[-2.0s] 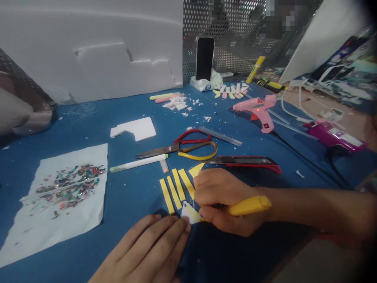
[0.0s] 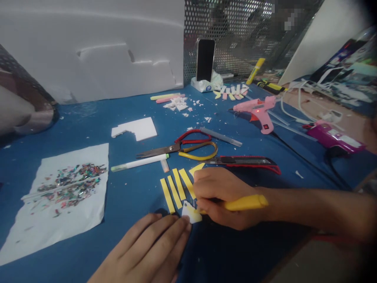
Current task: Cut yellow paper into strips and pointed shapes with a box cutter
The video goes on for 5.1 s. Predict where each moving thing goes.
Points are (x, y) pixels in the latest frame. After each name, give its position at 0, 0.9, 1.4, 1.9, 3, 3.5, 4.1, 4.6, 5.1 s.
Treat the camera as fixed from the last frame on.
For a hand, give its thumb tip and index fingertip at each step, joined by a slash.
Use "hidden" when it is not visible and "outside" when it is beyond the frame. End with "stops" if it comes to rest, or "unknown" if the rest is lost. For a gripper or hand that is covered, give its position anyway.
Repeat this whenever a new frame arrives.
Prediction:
yellow marker pen: (237, 204) (229, 202) (227, 203) (226, 203) (229, 210) (230, 209) (231, 209) (234, 209) (233, 206)
right hand: (197, 204)/(214, 208) (193, 205)/(208, 205) (192, 207)/(203, 205) (190, 211)/(201, 206) (191, 217)/(199, 210) (191, 216)/(199, 210) (191, 217)/(200, 210) (193, 216)/(207, 213) (194, 208)/(209, 207)

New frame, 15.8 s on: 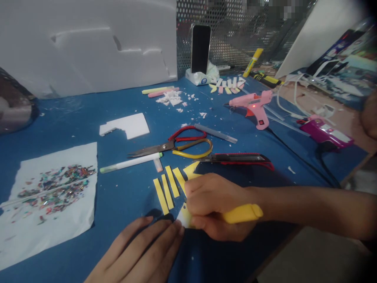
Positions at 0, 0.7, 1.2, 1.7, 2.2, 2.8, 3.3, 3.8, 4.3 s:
yellow marker pen: (232, 216) (231, 217) (226, 207) (226, 205) (224, 201) (228, 205) (231, 213) (229, 215) (224, 206)
right hand: (194, 220)/(216, 216) (193, 221)/(214, 217) (188, 209)/(207, 209) (187, 207)/(206, 207) (187, 203)/(205, 203) (190, 211)/(210, 208) (191, 223)/(211, 216) (190, 224)/(210, 219) (189, 211)/(208, 211)

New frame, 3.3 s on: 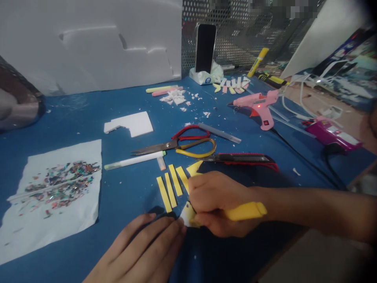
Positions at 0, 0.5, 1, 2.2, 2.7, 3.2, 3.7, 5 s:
yellow marker pen: (236, 213) (233, 215) (228, 206) (231, 213) (231, 211) (231, 212) (229, 212) (229, 208)
right hand: (195, 221)/(215, 216) (194, 223)/(214, 219) (192, 210)/(211, 210) (190, 230)/(208, 220) (190, 227)/(207, 218) (192, 229)/(206, 222) (190, 225)/(205, 220) (190, 223)/(207, 217)

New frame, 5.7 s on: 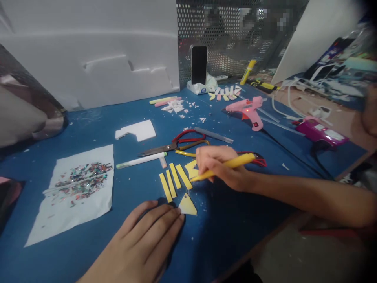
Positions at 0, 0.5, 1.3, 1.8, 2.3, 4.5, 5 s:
yellow marker pen: (226, 166) (231, 167) (229, 175) (231, 179) (231, 189) (229, 194) (224, 195)
white and yellow triangular piece with a hole: (187, 205) (188, 209) (195, 211) (196, 213) (196, 213) hidden hidden
right hand: (202, 162)/(205, 178) (206, 165)/(211, 176) (204, 178)/(207, 183) (206, 186)/(212, 190) (203, 202)/(217, 197) (198, 199)/(214, 198) (196, 203)/(213, 199)

